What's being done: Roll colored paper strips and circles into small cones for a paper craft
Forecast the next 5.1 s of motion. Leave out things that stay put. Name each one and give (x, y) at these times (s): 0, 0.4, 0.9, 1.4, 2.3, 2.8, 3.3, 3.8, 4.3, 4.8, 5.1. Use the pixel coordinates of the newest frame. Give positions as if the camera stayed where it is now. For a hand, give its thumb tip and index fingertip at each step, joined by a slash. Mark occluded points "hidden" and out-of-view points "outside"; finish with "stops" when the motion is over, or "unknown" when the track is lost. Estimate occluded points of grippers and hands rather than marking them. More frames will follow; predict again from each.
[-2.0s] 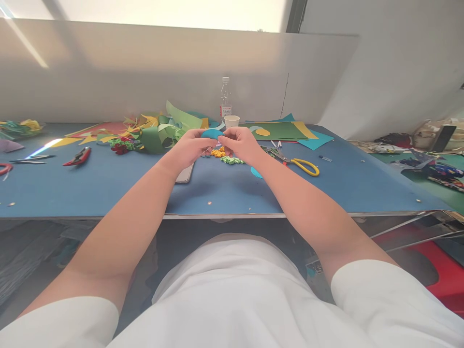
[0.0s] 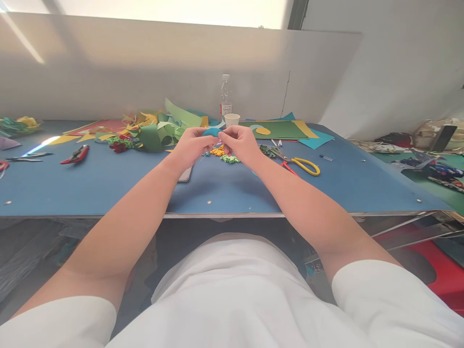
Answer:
right hand: (211, 131)/(223, 142) (212, 133)/(223, 141) (214, 136)/(220, 139) (220, 140)/(223, 144) stops

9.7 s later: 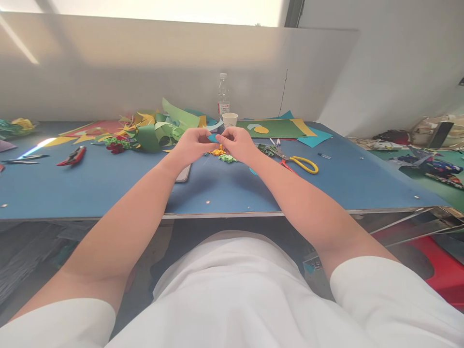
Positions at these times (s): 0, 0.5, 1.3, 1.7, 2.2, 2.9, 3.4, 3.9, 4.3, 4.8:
blue paper circle: (212, 138) (215, 135) (218, 136) (218, 137) (217, 138) (219, 137) (218, 137) (218, 136) (218, 133) (215, 127)
left hand: (221, 149)/(212, 146) (214, 139)/(210, 141) (221, 136)/(214, 139) (221, 140)/(213, 141) (220, 142)/(211, 144) (223, 146)/(216, 144) (222, 145)/(218, 145) (221, 143)/(217, 144) (219, 140)/(214, 140) (217, 135)/(211, 135)
right hand: (215, 136)/(224, 144) (210, 129)/(222, 139) (213, 132)/(218, 134) (218, 135)/(220, 138) (217, 138)/(220, 140) (217, 136)/(220, 138) (216, 136)/(221, 138) (213, 135)/(220, 137) (210, 133)/(219, 140) (208, 144)/(215, 138)

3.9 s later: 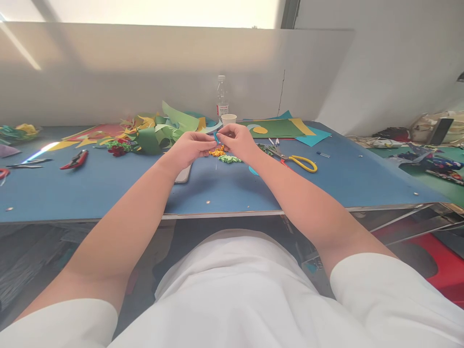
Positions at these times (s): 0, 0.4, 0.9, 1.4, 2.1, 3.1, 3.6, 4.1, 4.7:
blue paper circle: (217, 137) (216, 135) (213, 129) (208, 125) (214, 130) (209, 130) stops
left hand: (220, 145)/(216, 145) (218, 142)/(213, 141) (215, 137)/(210, 137) (211, 133)/(204, 132) (213, 139)/(205, 137) (216, 138)/(212, 137) (221, 138)/(215, 141) stops
right hand: (212, 136)/(219, 138) (209, 134)/(217, 141) (207, 145)/(214, 139) (210, 149)/(213, 145) (211, 145)/(218, 146) (213, 141)/(218, 145) (217, 137)/(218, 140) (213, 135)/(218, 140) (210, 136)/(217, 140)

